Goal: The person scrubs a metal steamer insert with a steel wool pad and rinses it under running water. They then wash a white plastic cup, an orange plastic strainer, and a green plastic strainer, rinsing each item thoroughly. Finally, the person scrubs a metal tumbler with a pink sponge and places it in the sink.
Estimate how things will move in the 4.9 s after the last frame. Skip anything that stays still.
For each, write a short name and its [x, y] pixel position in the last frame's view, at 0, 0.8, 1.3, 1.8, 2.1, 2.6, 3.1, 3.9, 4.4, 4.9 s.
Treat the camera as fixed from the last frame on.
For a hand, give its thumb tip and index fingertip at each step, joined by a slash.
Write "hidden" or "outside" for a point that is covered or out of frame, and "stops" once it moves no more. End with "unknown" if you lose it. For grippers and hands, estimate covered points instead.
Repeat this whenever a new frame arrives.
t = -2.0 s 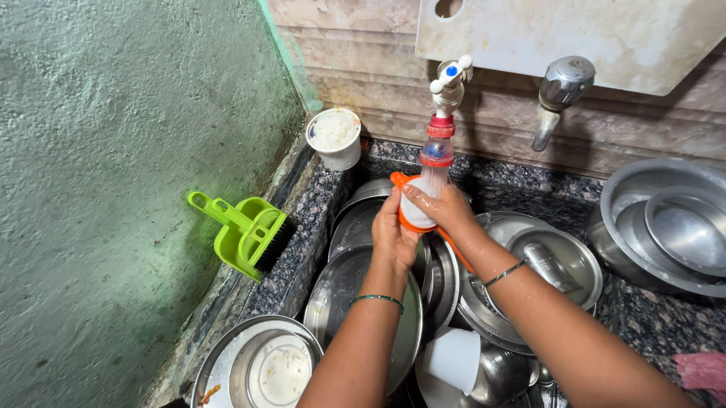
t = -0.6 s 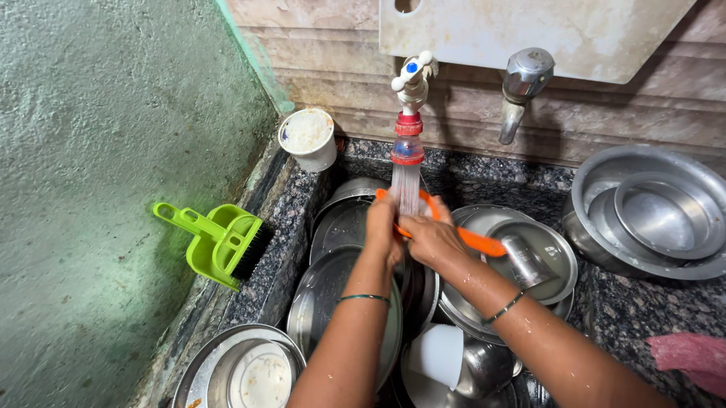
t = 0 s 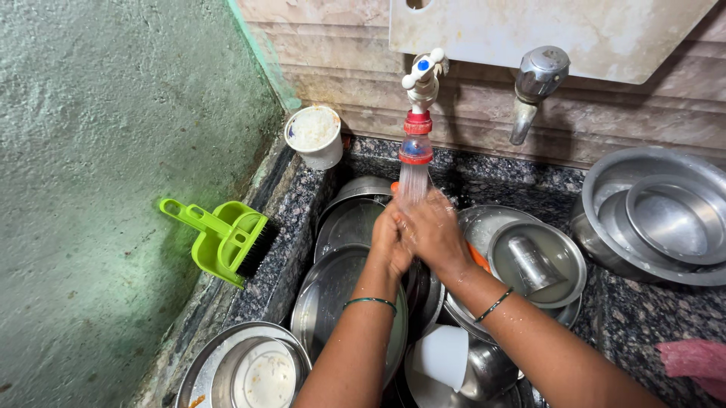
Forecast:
orange plastic strainer: [413, 211] [486, 235] outside outside outside outside hidden hidden hidden hidden
steel tumbler: [532, 263] [532, 263] [532, 263] [532, 263] [532, 263] [532, 263] [532, 263] [532, 263] [539, 265] [546, 267]
white tap handle with blue dot: [423, 67] [423, 67] [430, 68] [452, 77] stops
left hand: [403, 192]/[416, 188] [394, 154]/[384, 141] [434, 47]/[403, 78] [517, 137]/[491, 104] [581, 191]/[547, 152] [665, 275]/[634, 247] [554, 315]/[538, 307] [566, 276]/[565, 273] [559, 266]/[553, 262] [539, 273]/[516, 253]
right hand: [402, 220]/[400, 197] [534, 267]/[531, 248] outside outside outside outside [676, 368]/[690, 332] [687, 371]/[704, 338] [685, 381]/[701, 345] [671, 387]/[707, 349]

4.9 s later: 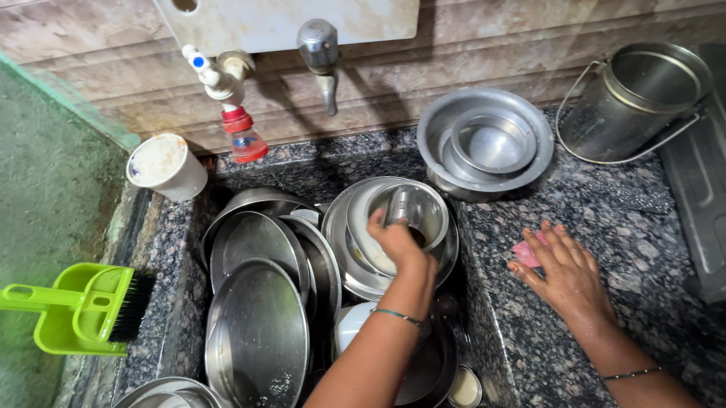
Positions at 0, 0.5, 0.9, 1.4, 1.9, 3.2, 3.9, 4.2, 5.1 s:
pink sponge: [531, 250] [526, 249] [515, 240] [467, 209] [471, 222] [437, 201] [475, 246] [527, 246] outside
steel tumbler: [407, 213] [413, 194] [412, 212] [435, 222] [435, 256] [408, 255] [441, 283] [466, 281] [499, 263]
left hand: [403, 219]/[382, 210] [375, 198]/[384, 193] [378, 199]/[396, 195] [424, 207]/[432, 212] [426, 226]/[428, 236] [402, 223]/[400, 237] [443, 242]/[438, 264] [464, 236]/[460, 258] [491, 226]/[490, 242]
right hand: [516, 268]/[528, 228] [528, 258]/[526, 234] [521, 247]/[516, 230] [469, 214]/[468, 207] [456, 212]/[451, 211] [439, 211]/[441, 199] [482, 251]/[475, 241] [532, 255]/[527, 243] [703, 350]/[688, 337]

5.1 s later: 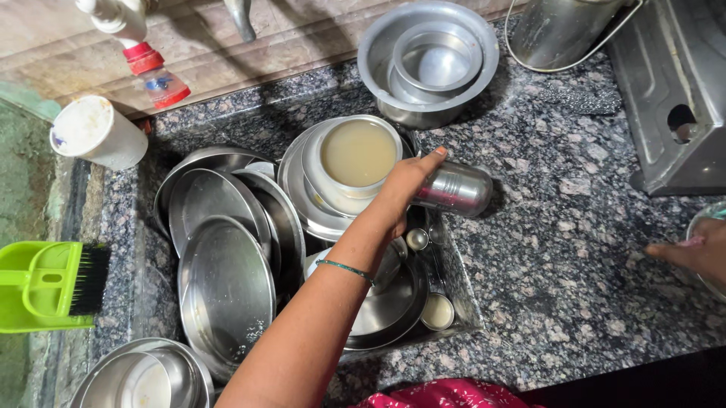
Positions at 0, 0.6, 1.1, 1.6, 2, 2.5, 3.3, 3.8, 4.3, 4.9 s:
pink sponge: [692, 241] [642, 213] [586, 182] [422, 163] [387, 182] [408, 142] hidden hidden hidden hidden
steel tumbler: [453, 188] [465, 189] [506, 196] [434, 203] [363, 204] [357, 190] [355, 201] [366, 211] [417, 172] [532, 97]
left hand: [442, 150]/[446, 170] [450, 150]/[461, 170] [479, 150]/[494, 180] [406, 152]/[421, 172] [348, 147]/[352, 169] [378, 210]/[369, 172] [344, 169]/[352, 168] [354, 183]/[365, 185] [374, 157]/[374, 160] [382, 197]/[380, 181]
right hand: [648, 248]/[636, 239] [691, 224]/[685, 213] [582, 184]/[557, 162] [417, 176]/[395, 158] [389, 158]/[369, 164] [418, 131]/[412, 131] [356, 213]/[346, 201] [358, 254]/[348, 232] [433, 188]/[433, 173] [525, 129]/[537, 124]

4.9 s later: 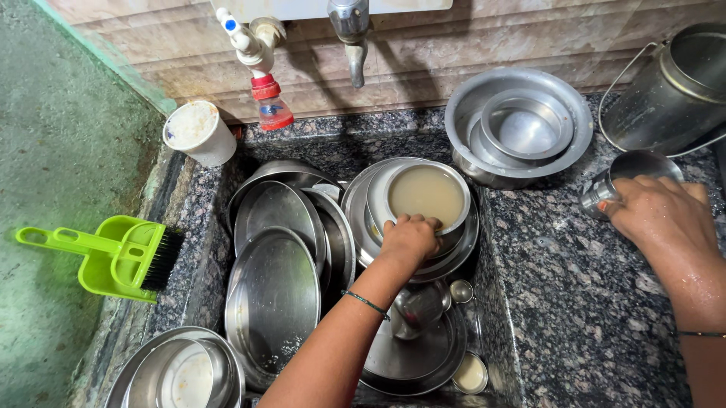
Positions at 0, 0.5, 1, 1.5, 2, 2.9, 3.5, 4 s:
pink sponge: hidden [595, 185] [519, 227] [505, 236] [502, 239] [479, 211] [410, 155] [421, 190]
small steel bowl: [425, 201] [427, 198] [421, 196] [420, 192] [421, 193] [413, 177] [406, 205] [395, 196]
left hand: [437, 243]/[437, 225] [442, 238]/[434, 235] [447, 223]/[428, 229] [448, 212]/[426, 219] [449, 207]/[424, 218] [379, 160]/[394, 168] [391, 190]/[400, 200] [366, 181]/[386, 171]
right hand: [607, 209]/[620, 206] [584, 201]/[595, 173] [513, 235]/[509, 220] [499, 246]/[496, 233] [497, 248]/[493, 235] [471, 215]/[472, 199] [419, 154]/[409, 157] [415, 215]/[420, 186]

